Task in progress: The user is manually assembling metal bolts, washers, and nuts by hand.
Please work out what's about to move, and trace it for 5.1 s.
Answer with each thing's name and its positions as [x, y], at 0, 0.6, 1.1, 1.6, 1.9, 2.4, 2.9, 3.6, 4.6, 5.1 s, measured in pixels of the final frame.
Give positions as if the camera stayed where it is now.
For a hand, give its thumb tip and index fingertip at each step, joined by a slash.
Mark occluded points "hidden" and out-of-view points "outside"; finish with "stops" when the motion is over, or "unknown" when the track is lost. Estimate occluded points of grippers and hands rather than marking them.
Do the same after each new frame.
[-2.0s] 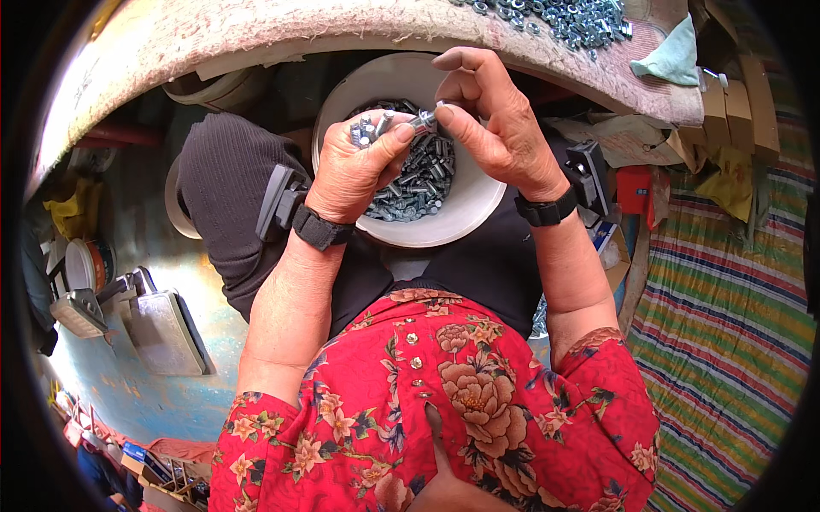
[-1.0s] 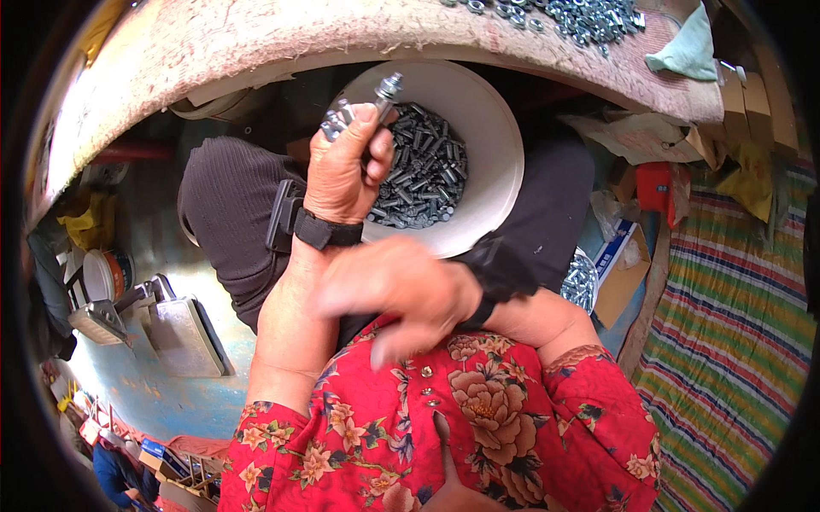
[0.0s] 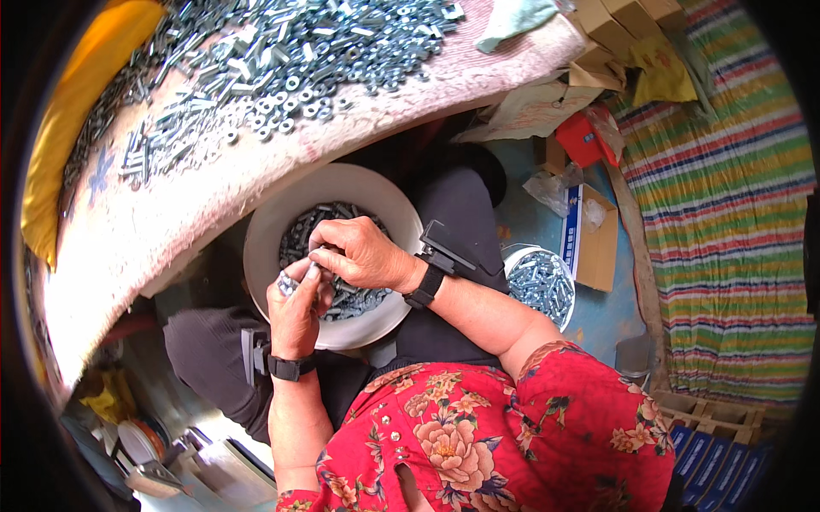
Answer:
light green cloth: [515, 18] outside [624, 55] outside outside outside outside outside outside [447, 102]
metal bolt: hidden [320, 251] [320, 250] [320, 249] hidden hidden hidden hidden [307, 258] [306, 262]
left hand: [313, 264]/[323, 262] [319, 263]/[327, 265] [318, 263]/[326, 264] [314, 269]/[321, 269] [313, 270]/[321, 269] [314, 264]/[322, 261] [313, 268]/[321, 264] [311, 269]/[318, 266] [311, 271]/[319, 269] [302, 275]/[311, 276]
right hand: [317, 253]/[319, 250] [520, 18]/[507, 26] [664, 68]/[657, 36] outside/[629, 493] outside/[631, 498] outside [623, 494]/[609, 483] outside/[626, 511] outside [500, 70]/[485, 43]

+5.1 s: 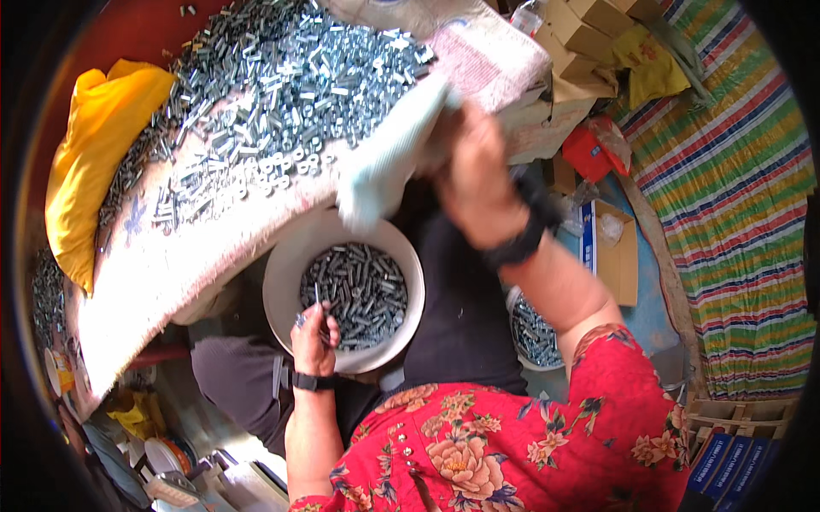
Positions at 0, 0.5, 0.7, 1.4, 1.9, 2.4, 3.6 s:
light green cloth: [391, 147] [468, 15] stops
bunch of metal bolts: [300, 320] [298, 327] [299, 324] [287, 370] [262, 404] [229, 349] [168, 308]
metal bolt: [318, 294] [314, 302] [315, 298] [302, 336] [272, 369] [235, 307] [160, 274]
left hand: [314, 305]/[324, 306] [306, 316]/[315, 317] [313, 308]/[322, 309] [304, 355]/[317, 347] [277, 387]/[294, 380] [241, 325]/[253, 317] [166, 283]/[178, 275]
right hand: [442, 105]/[424, 84] [477, 33]/[472, 32] [501, 60]/[503, 53] unknown

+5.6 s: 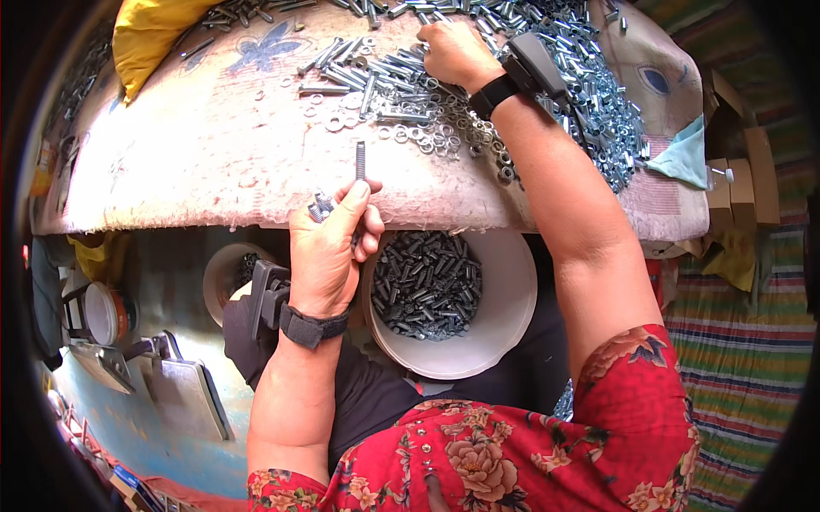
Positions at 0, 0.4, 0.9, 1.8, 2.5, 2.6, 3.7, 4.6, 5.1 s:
bunch of metal bolts: [320, 207] [319, 208] [316, 206] [259, 206] [273, 211] [275, 212] [475, 236] [464, 244] [461, 266]
metal bolt: [360, 161] [359, 163] [354, 167] [286, 154] [304, 160] [306, 160] [513, 234] [513, 245] [508, 270]
metal sleeve: hidden [428, 32] [360, 150] [288, 163] [306, 172] [308, 172] hidden hidden hidden
metal washer: hidden hidden hidden hidden hidden hidden [516, 229] [510, 243] [506, 269]
hex nut: hidden hidden hidden hidden hidden hidden hidden [527, 239] [525, 267]
left hand: [358, 186]/[373, 187] [358, 188]/[372, 188] [354, 185]/[359, 177] [282, 175]/[305, 173] [298, 183]/[321, 185] [300, 184]/[322, 186] [506, 234]/[508, 248] [504, 247]/[499, 261] [496, 270]/[491, 279]
right hand: [434, 50]/[428, 40] [439, 38]/[433, 25] [366, 156]/[358, 144] [318, 94]/[320, 88] [332, 114]/[340, 112] [331, 110]/[340, 109] [529, 246]/[541, 223] [537, 246]/[530, 224] [524, 276]/[525, 261]

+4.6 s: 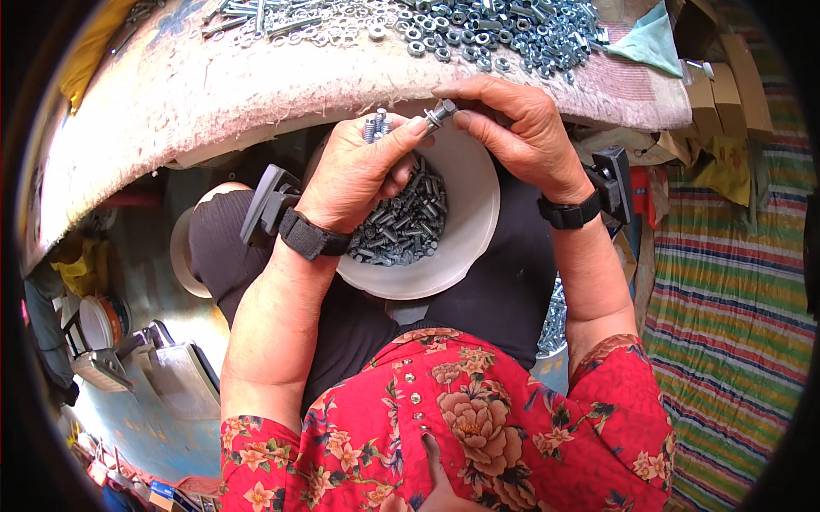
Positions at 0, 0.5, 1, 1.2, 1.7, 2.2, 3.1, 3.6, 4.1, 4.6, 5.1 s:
bunch of metal bolts: [375, 128] [375, 154] [360, 168] [365, 175] [374, 186] [339, 156] [342, 161] [269, 147] [255, 147] [315, 150] [353, 169]
metal bolt: [433, 119] [433, 148] [423, 169] [425, 166] [444, 184] [395, 140] hidden hidden hidden hidden hidden
metal bolt: hidden hidden hidden hidden hidden hidden [398, 141] [312, 99] [295, 97] [376, 122] [412, 157]
metal sleeve: hidden hidden hidden hidden hidden hidden hidden hidden outside [422, 84] [433, 143]
metal washer: [432, 119] [432, 148] [420, 170] [422, 166] [439, 185] [395, 137] hidden hidden hidden hidden hidden
hex nut: [447, 108] [452, 140] [443, 160] [447, 160] [463, 180] [404, 130] hidden hidden hidden hidden hidden
left hand: [421, 122]/[426, 143] [416, 150]/[418, 165] [407, 174]/[407, 189] [415, 175]/[410, 180] [425, 191]/[422, 192] [383, 148]/[391, 166] [385, 163]/[396, 170] [299, 125]/[318, 135] [283, 124]/[300, 131] [358, 142]/[369, 154] [398, 172]/[399, 173]
right hand: [463, 115]/[446, 89] [453, 152]/[450, 133] [441, 171]/[444, 156] [434, 154]/[444, 160] [509, 108]/[467, 131] [447, 163]/[443, 140] [406, 116]/[404, 125] outside outside [440, 86]/[421, 66] [441, 133]/[439, 91]

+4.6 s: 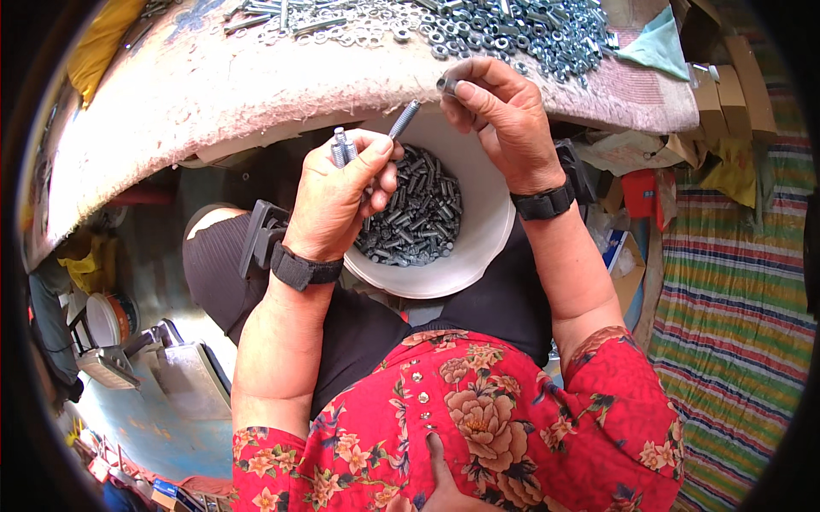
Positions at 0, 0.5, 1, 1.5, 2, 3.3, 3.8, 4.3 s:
bunch of metal bolts: [342, 147] [379, 166] [349, 157] [282, 142] [274, 142] [333, 129] [409, 136] [372, 121]
metal bolt: [402, 122] [437, 156] [403, 134] [320, 95] [304, 94] [381, 87] [455, 131] [415, 92]
metal sleeve: [447, 86] [458, 143] [398, 139] [320, 106] [304, 104] [378, 100] [452, 137] [412, 105]
metal washer: hidden hidden hidden hidden hidden [380, 60] [457, 119] [414, 97]
left hand: [386, 140]/[395, 152] [423, 170]/[423, 172] [392, 152]/[396, 155] [306, 119]/[331, 122] [296, 116]/[317, 118] [362, 109]/[381, 119] [443, 131]/[457, 148] [404, 109]/[418, 112]
right hand: [465, 88]/[446, 69] [466, 133]/[463, 93] [386, 101]/[399, 94] [352, 42]/[360, 28] [328, 23]/[326, 14] [391, 67]/[391, 59] [482, 119]/[478, 96] [430, 59]/[443, 49]

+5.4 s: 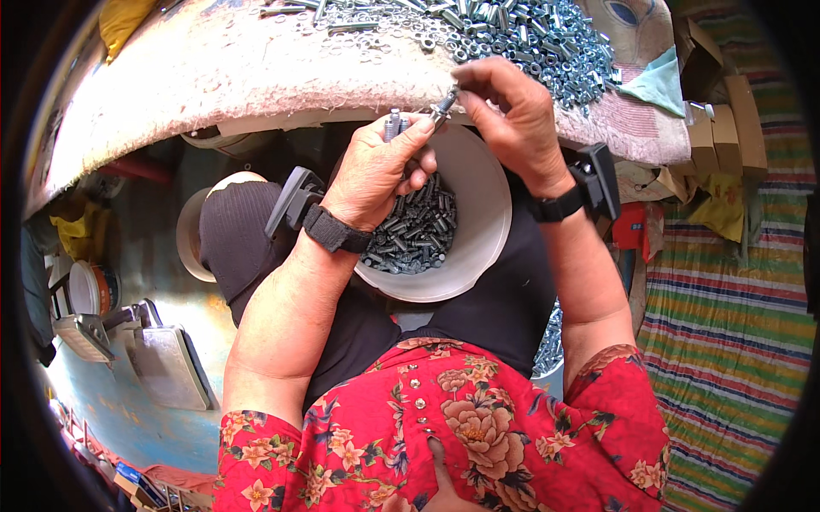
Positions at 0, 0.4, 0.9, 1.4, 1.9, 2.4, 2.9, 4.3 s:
bunch of metal bolts: [396, 125] [401, 128] [418, 147] [375, 112] [416, 149] [424, 169] [395, 132] [339, 128]
metal bolt: [442, 108] [448, 116] [465, 150] [427, 103] [467, 160] hidden hidden hidden
metal bolt: hidden hidden hidden hidden hidden hidden [436, 116] [383, 97]
metal washer: [439, 111] [445, 117] [471, 149] [430, 100] hidden hidden hidden hidden
hex nut: [457, 87] [459, 103] [479, 146] [438, 91] [480, 155] hidden hidden hidden
left hand: [426, 122]/[438, 132] [433, 127]/[443, 136] [457, 154]/[456, 162] [411, 110]/[421, 125] [456, 159]/[457, 165] [457, 204]/[462, 164] [424, 126]/[430, 149] [378, 121]/[387, 127]
right hand: [466, 94]/[463, 77] [470, 112]/[471, 97] [488, 136]/[483, 100] [423, 365]/[370, 264] [476, 158]/[483, 150] [439, 168]/[440, 162] [464, 18]/[484, 20] [423, 78]/[423, 74]

